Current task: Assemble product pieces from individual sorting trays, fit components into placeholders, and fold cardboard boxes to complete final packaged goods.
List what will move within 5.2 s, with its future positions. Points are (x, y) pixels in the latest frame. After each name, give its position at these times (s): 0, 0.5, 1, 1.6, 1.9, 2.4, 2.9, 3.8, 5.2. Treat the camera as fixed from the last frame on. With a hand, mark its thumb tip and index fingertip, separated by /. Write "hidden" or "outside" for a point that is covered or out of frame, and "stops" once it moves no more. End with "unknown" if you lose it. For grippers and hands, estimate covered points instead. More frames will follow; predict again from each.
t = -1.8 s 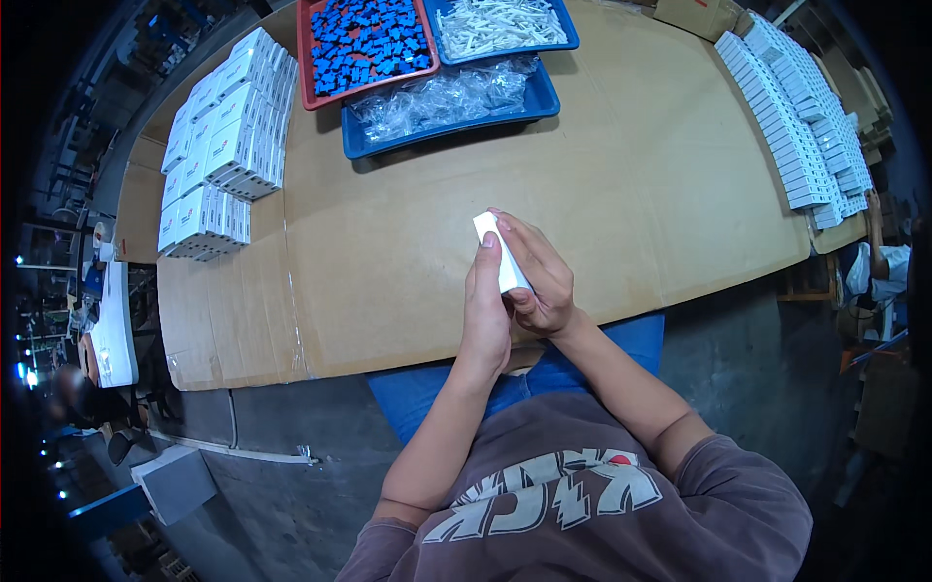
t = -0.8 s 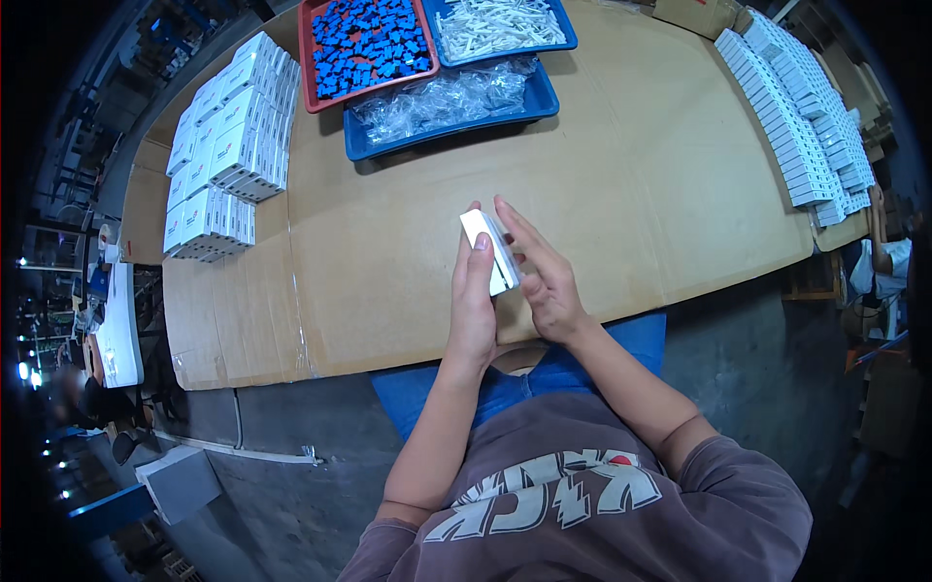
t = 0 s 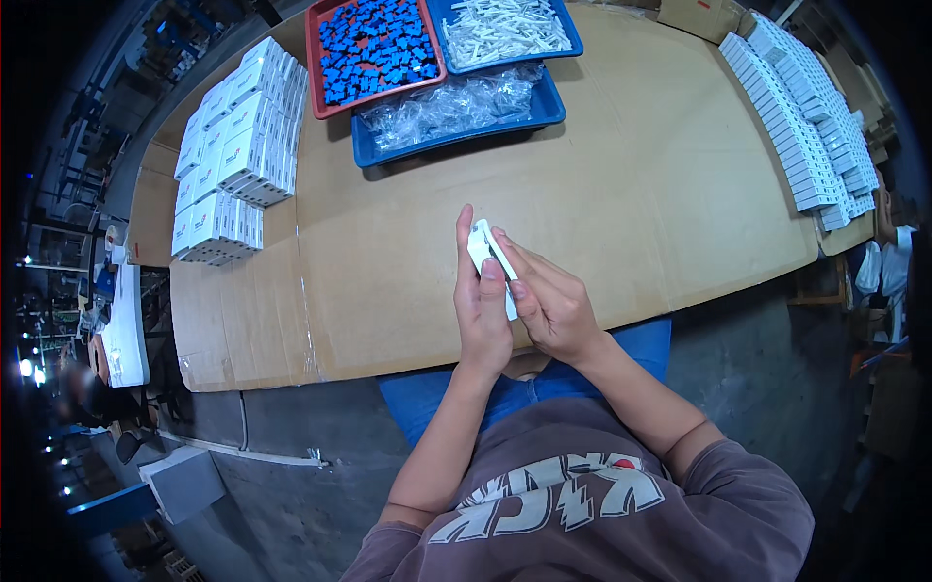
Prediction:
white square plastic case base with molded slots: (486, 268) (497, 266) (489, 275) (487, 295) (484, 295) (474, 268) (507, 278) (482, 261) (475, 261)
white square lid with logo: (498, 259) (507, 264) (499, 273) (502, 288) (499, 289) (490, 261) (521, 274) (495, 258) (487, 255)
left hand: (491, 258)/(468, 210) (521, 299)/(454, 212) (499, 320)/(476, 230) (470, 339)/(479, 245) (477, 340)/(475, 245) (455, 272)/(464, 218) (482, 255)/(521, 238) (474, 253)/(463, 218) (475, 255)/(462, 220)
right hand: (509, 284)/(501, 240) (516, 265)/(495, 248) (491, 289)/(495, 247) (502, 296)/(490, 260) (501, 295)/(486, 263) (502, 324)/(501, 247) (512, 323)/(503, 245) (525, 252)/(504, 214) (513, 270)/(493, 243)

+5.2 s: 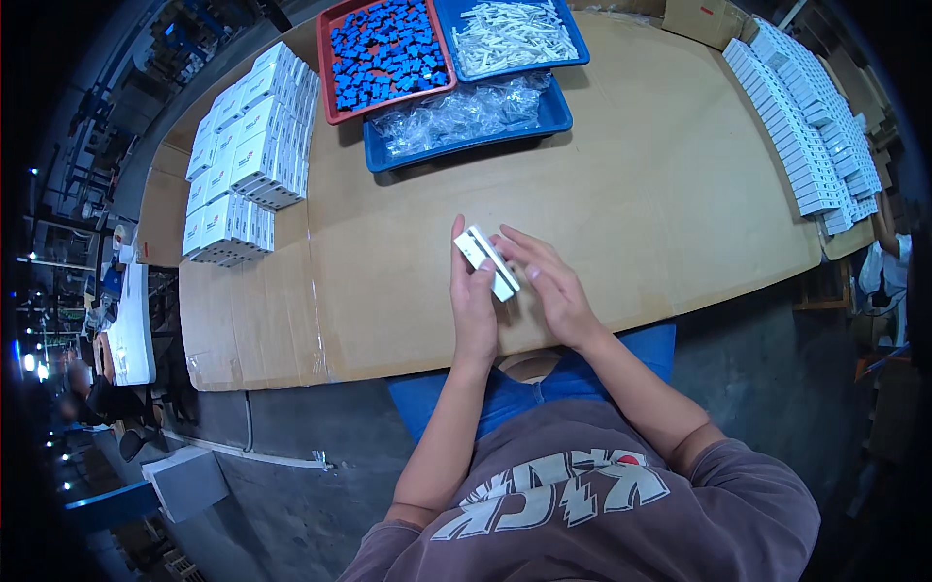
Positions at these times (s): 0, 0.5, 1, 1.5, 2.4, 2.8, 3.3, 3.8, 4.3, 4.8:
white square plastic case base with molded slots: (484, 265) (505, 268) (488, 261) (483, 264) (470, 277) (490, 285) (510, 277) (506, 294) (486, 277) (538, 298)
white square lid with logo: (495, 259) (514, 267) (495, 260) (490, 263) (477, 273) (504, 287) (520, 277) (521, 293) (501, 272) (551, 298)
left hand: (484, 259)/(471, 226) (493, 269)/(484, 221) (475, 252)/(475, 217) (469, 262)/(471, 223) (444, 271)/(459, 223) (470, 293)/(483, 228) (524, 302)/(494, 230) (503, 313)/(498, 250) (467, 276)/(476, 233) (511, 268)/(552, 265)
right hand: (521, 273)/(501, 247) (513, 270)/(507, 247) (498, 290)/(505, 245) (492, 303)/(500, 253) (503, 291)/(493, 250) (533, 261)/(500, 270) (514, 266)/(505, 249) (518, 288)/(509, 259) (510, 335)/(518, 248) (537, 347)/(543, 252)

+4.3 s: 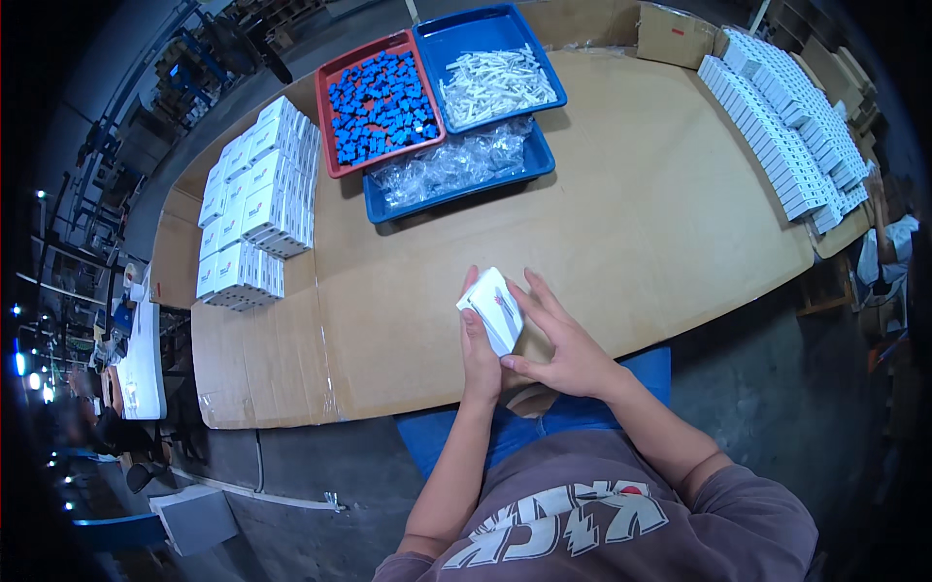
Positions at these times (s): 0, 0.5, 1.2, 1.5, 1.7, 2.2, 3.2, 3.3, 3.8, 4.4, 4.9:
white square plastic case base with molded slots: (482, 314) (532, 332) (497, 318) (512, 299) (508, 300) (481, 297) (469, 296) (468, 301) (460, 317) (462, 316) (471, 314)
white square lid with logo: (495, 308) (546, 331) (512, 317) (528, 298) (522, 298) (490, 288) (471, 291) (474, 296) (464, 311) (469, 314) (477, 314)
left hand: (463, 314)/(472, 274) (504, 304)/(544, 300) (479, 305)/(493, 282) (500, 283)/(517, 278) (499, 287)/(522, 286) (468, 285)/(497, 276) (457, 300)/(466, 259) (456, 307)/(469, 260) (429, 316)/(457, 266) (445, 320)/(450, 267) (476, 332)/(458, 283)
right hand: (507, 367)/(510, 285) (531, 375)/(531, 287) (527, 345)/(519, 304) (538, 324)/(531, 288) (532, 322)/(526, 289) (513, 310)/(503, 279) (488, 324)/(491, 280) (490, 324)/(492, 280) (514, 293)/(491, 303) (507, 294)/(487, 303) (481, 325)/(476, 301)

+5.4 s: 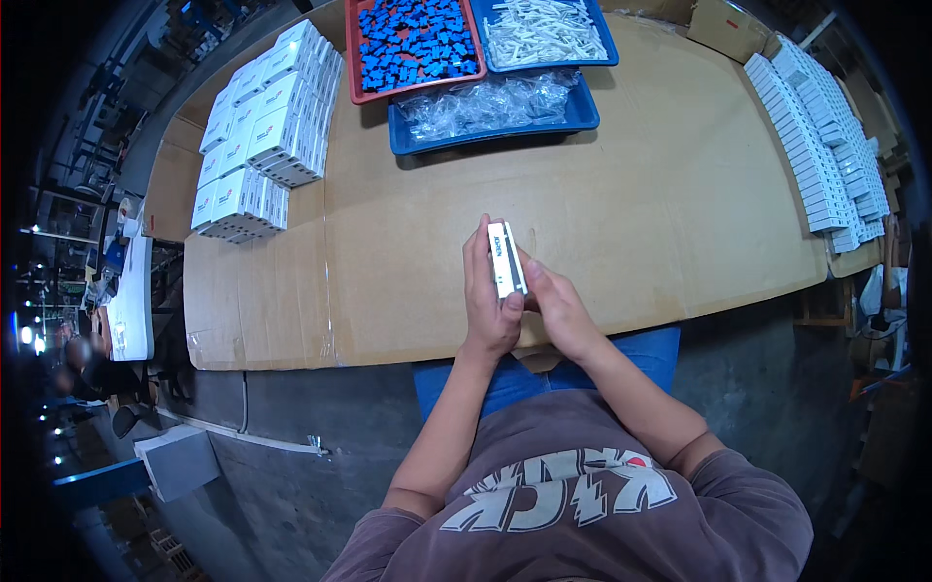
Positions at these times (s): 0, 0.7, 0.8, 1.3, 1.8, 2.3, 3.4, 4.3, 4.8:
white square plastic case base with molded slots: (502, 260) (524, 307) (525, 302) (490, 262) (478, 227) (473, 218) stops
white square lid with logo: (517, 258) (538, 301) (545, 295) (564, 258) (556, 228) (557, 216) stops
small clear plastic bag: hidden hidden hidden hidden hidden hidden (511, 218) (542, 229) (540, 221)
left hand: (513, 294)/(482, 221) (489, 266)/(544, 263) (494, 261)/(548, 261) (463, 259)/(467, 231) (511, 278)/(499, 239) (505, 265)/(488, 230) (480, 208)/(495, 208) (538, 247)/(531, 237) (537, 251)/(529, 252)
right hand: (518, 271)/(505, 246) (531, 346)/(511, 279) (533, 341)/(521, 275) (561, 279)/(569, 260) (551, 269)/(554, 240) (491, 129)/(503, 112) (559, 219)/(545, 210) (547, 234)/(542, 239) (558, 239)/(557, 223)

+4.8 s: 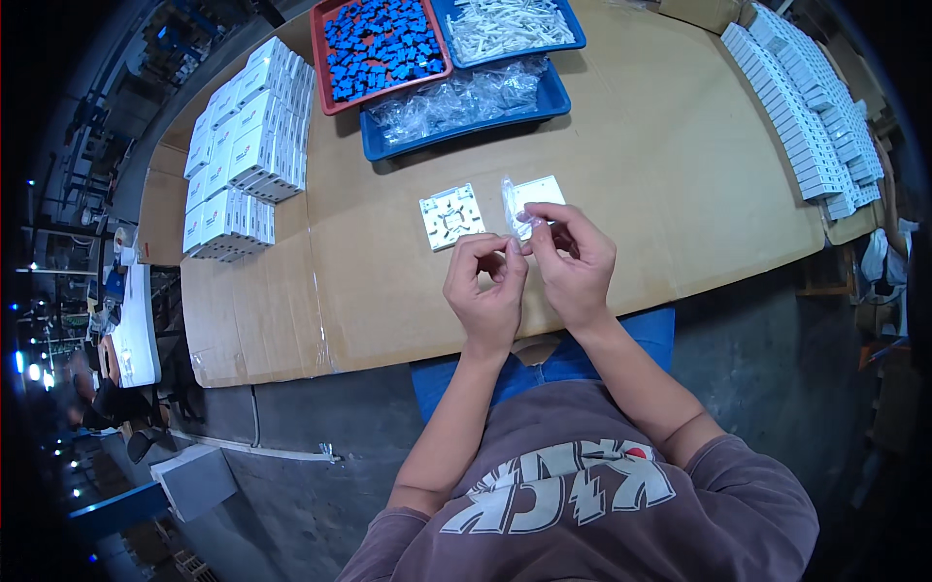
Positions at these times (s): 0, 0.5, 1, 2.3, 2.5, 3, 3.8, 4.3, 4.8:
small clear plastic bag: (514, 212) (503, 246) (492, 258) (513, 278) (517, 272) (483, 266) (446, 270) (444, 274) (462, 262)
thin metal screw: hidden hidden hidden hidden hidden hidden hidden (530, 155) (511, 205)
left hand: (514, 243)/(506, 244) (475, 222)/(484, 221) (511, 266)/(486, 212) (536, 279)/(538, 265) (513, 268)/(533, 262) (459, 256)/(506, 253) (462, 295)/(428, 282) (462, 275)/(434, 255) (451, 260)/(462, 245)
right hand: (534, 229)/(530, 213) (524, 237)/(521, 214) (513, 251)/(505, 249) (538, 265)/(516, 277) (545, 225)/(532, 230) (509, 1)/outside outside (535, 148)/(533, 142) (524, 190)/(523, 184)

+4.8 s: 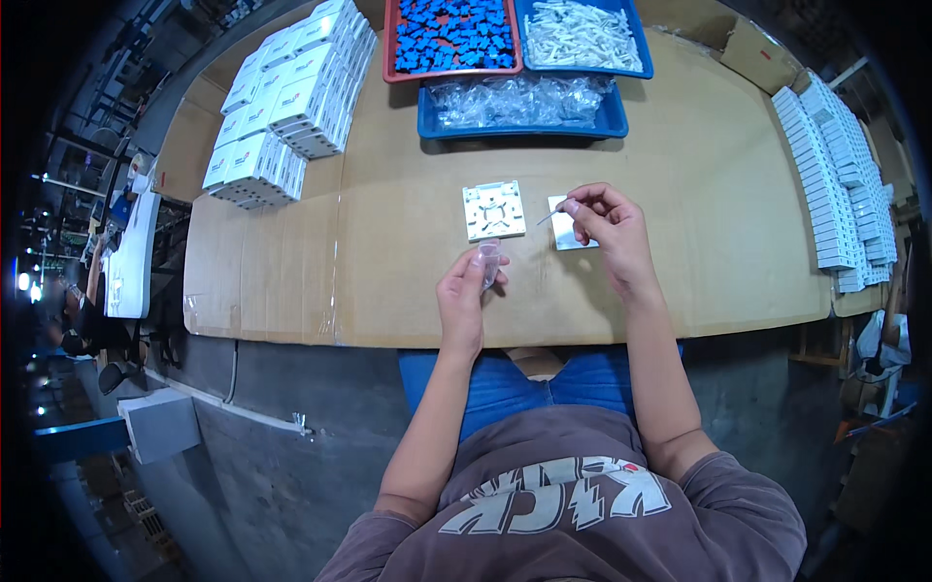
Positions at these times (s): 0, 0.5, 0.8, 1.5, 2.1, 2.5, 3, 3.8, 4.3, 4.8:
small clear plastic bag: (488, 263) (485, 279) (480, 274) (494, 279) (505, 279) (501, 287) (502, 285) (496, 283) (496, 286) (508, 277)
thin metal screw: (549, 217) (609, 44) hidden hidden hidden hidden hidden hidden hidden hidden
small metal screw: hidden hidden hidden (569, 73) (505, 268) hidden hidden hidden hidden hidden
white plastic wall plug: hidden hidden hidden hidden hidden hidden hidden hidden (581, 9) (546, 251)
left hand: (478, 259)/(490, 247) (468, 257)/(500, 274) (462, 257)/(495, 270) (466, 262)/(506, 264) (484, 260)/(515, 263) (484, 262)/(510, 261) (489, 267)/(516, 267) (474, 269)/(515, 266) (471, 273)/(511, 268) (487, 264)/(525, 262)
right hand: (565, 205)/(565, 199) (612, 42)/(614, 44) (567, 26)/(563, 19) (578, 73)/(570, 69) (515, 259)/(509, 256) (496, 271)/(493, 276) (494, 278)/(503, 286) (556, 11)/(549, 5) (583, 17)/(580, 15) (559, 257)/(559, 249)

